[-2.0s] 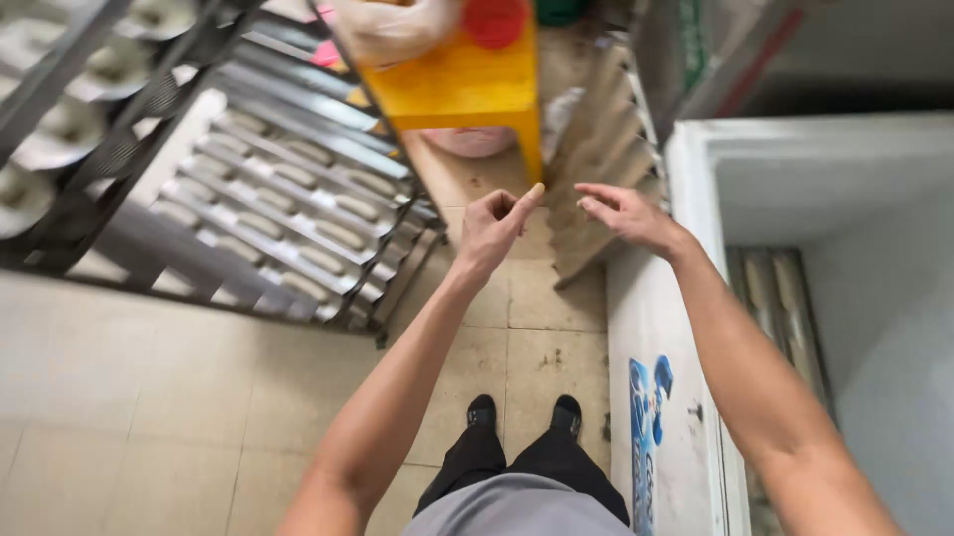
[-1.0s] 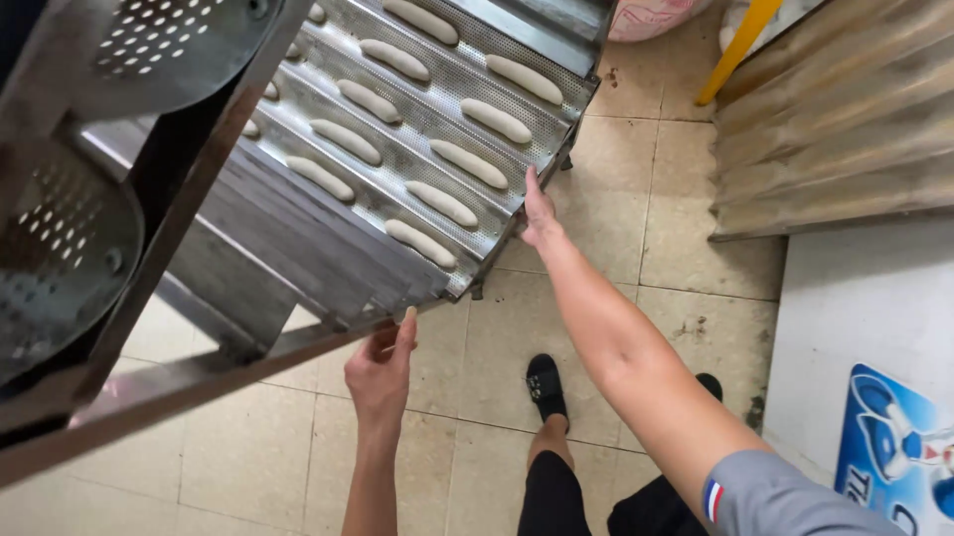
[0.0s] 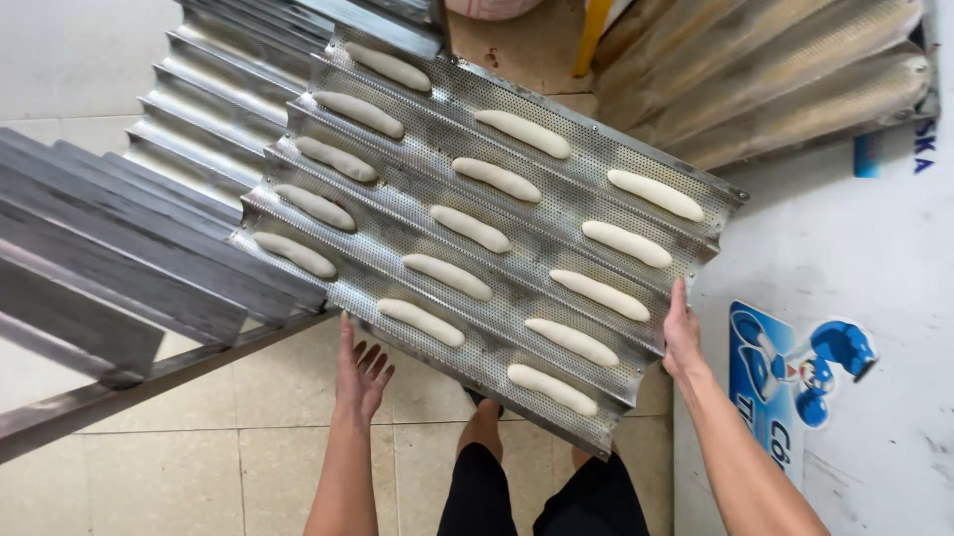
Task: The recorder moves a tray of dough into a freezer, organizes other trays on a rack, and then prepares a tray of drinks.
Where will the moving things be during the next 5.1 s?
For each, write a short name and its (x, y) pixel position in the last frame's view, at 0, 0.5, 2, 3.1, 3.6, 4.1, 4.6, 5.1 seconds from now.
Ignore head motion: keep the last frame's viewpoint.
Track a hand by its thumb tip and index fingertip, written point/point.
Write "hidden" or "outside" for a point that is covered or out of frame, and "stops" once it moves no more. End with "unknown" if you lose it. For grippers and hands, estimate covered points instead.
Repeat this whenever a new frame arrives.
perforated metal tray of dough rolls: (471, 231) (547, 282) outside outside outside outside outside outside
left hand: (349, 327)/(355, 329) (331, 320)/(356, 281) outside outside outside outside outside outside
right hand: (681, 281)/(660, 279) (807, 354)/(808, 333) outside outside outside outside outside outside

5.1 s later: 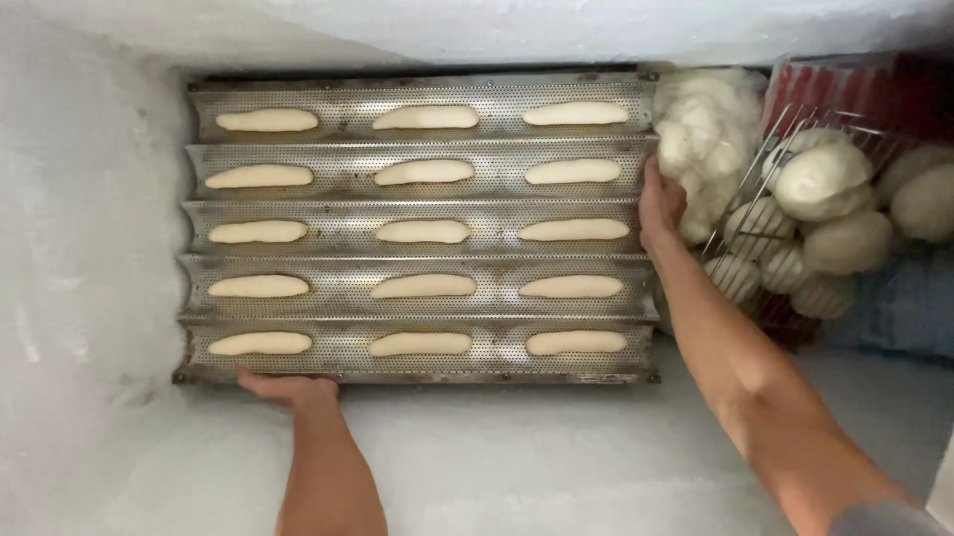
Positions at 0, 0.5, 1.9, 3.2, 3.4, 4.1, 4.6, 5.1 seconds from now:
perforated metal tray of dough rolls: (422, 231) (419, 238) (395, 252) (386, 242) (385, 231) (393, 223) (320, 351) (320, 351)
left hand: (239, 368)/(258, 333) (241, 366)/(266, 331) (274, 360)/(297, 339) (271, 358)/(301, 344) (267, 353)/(297, 341) (251, 339)/(282, 323) (189, 300)/(188, 277) outside
right hand: (652, 157)/(636, 179) (641, 198)/(631, 221) (610, 241)/(604, 251) (579, 231)/(599, 213) (591, 240)/(597, 233) (607, 237)/(609, 237) (450, 335)/(463, 324) outside

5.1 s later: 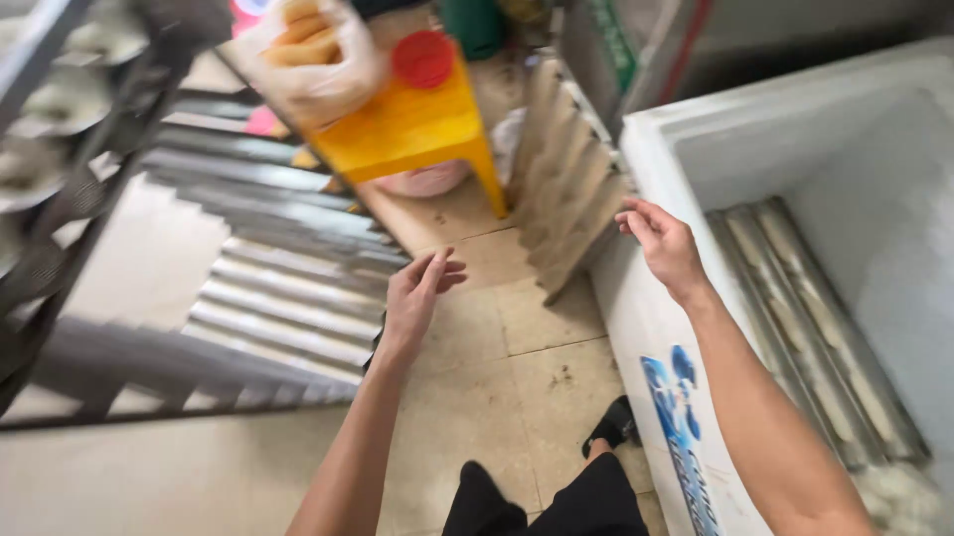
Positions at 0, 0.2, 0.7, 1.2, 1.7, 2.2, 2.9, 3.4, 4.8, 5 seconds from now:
perforated metal tray of dough rolls: (42, 112) (42, 112) (42, 112) outside outside (320, 350) (871, 413) outside outside outside
left hand: (442, 257)/(455, 250) (268, 283)/(294, 273) (33, 465)/(54, 422) (52, 452)/(85, 409) outside/(60, 420) (13, 472)/(95, 397) (521, 330)/(540, 307) (782, 256)/(774, 257) (765, 276)/(749, 275) (764, 271)/(756, 272)
right hand: (632, 216)/(626, 201) (425, 214)/(417, 203) (54, 151)/(87, 175) (80, 142)/(117, 165) (442, 208)/(436, 224) (810, 316)/(776, 324) outside outside outside outside

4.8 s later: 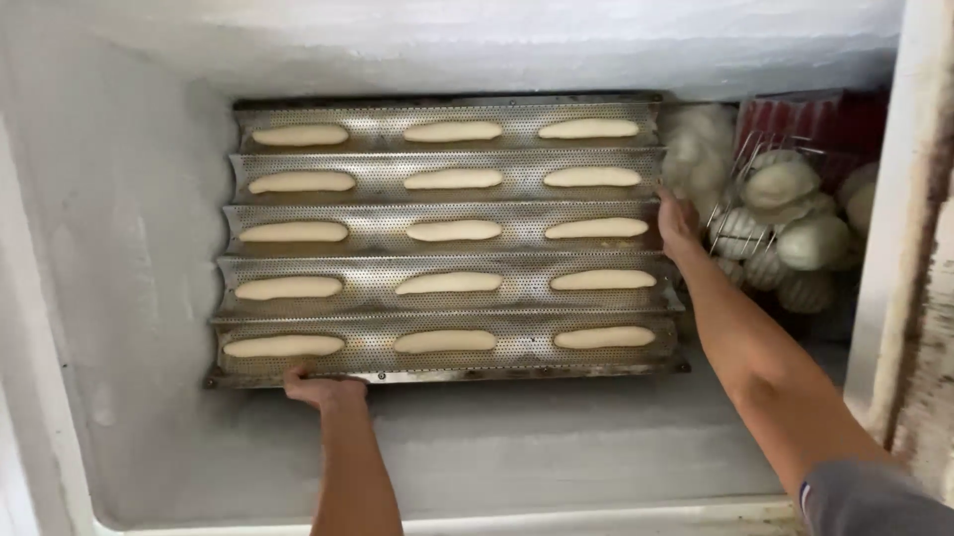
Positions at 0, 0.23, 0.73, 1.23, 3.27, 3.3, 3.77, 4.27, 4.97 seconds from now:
perforated metal tray of dough rolls: (453, 231) (451, 230) (448, 246) (384, 329) (384, 329) (384, 329) (384, 329) hidden hidden
chest freezer lid: outside outside outside outside hidden hidden (183, 10) (98, 66) hidden
left hand: (295, 363)/(309, 345) (288, 363)/(308, 338) (254, 336)/(283, 311) (274, 286)/(307, 262) unknown
right hand: (659, 186)/(659, 204) (672, 190)/(662, 206) (661, 218)/(662, 221) (565, 261)/(573, 246) unknown

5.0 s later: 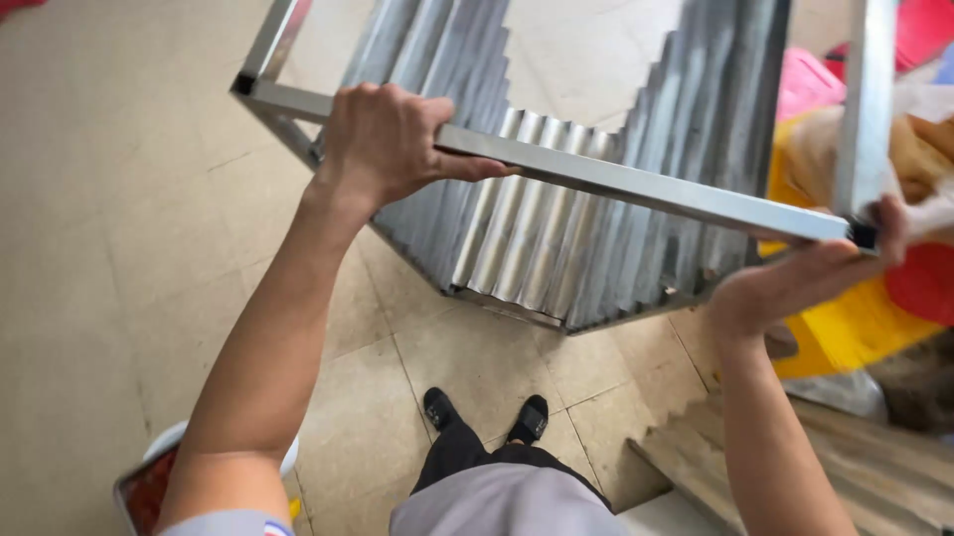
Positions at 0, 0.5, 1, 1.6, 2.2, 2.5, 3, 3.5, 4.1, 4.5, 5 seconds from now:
tall steel tray rack: (559, 171) (389, 180) (63, 191) outside outside outside outside outside outside hidden hidden
left hand: (495, 178)/(411, 157) (315, 203)/(267, 213) outside outside outside outside outside outside outside outside outside
right hand: (851, 245)/(883, 197) (665, 201)/(669, 167) (188, 156)/(214, 109) outside outside outside outside outside outside outside outside

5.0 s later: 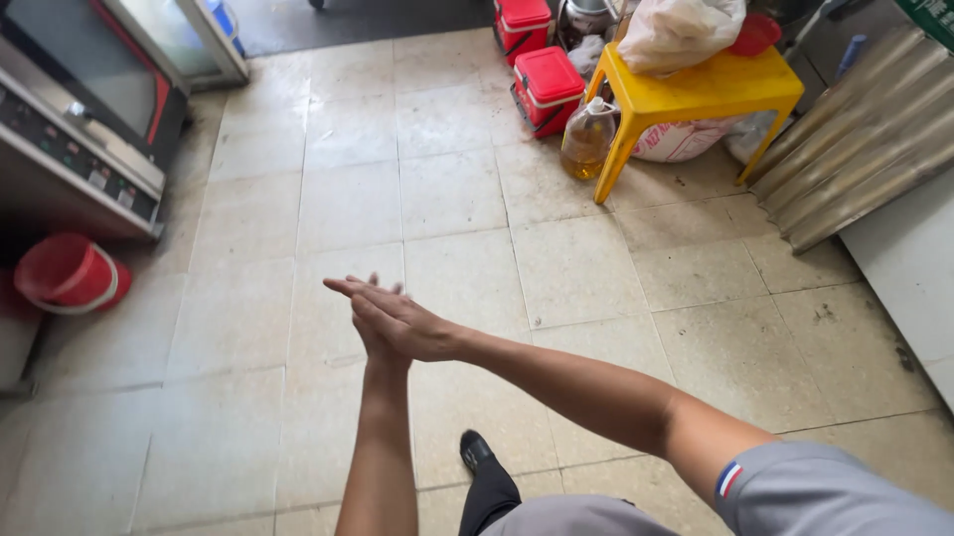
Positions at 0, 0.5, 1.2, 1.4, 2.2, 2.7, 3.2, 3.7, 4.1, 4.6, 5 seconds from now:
left hand: (348, 288)/(376, 269) (385, 96)/(389, 89) outside outside outside outside outside outside outside outside outside
right hand: (369, 291)/(343, 277) (477, 111)/(475, 114) outside outside outside outside outside outside outside outside outside

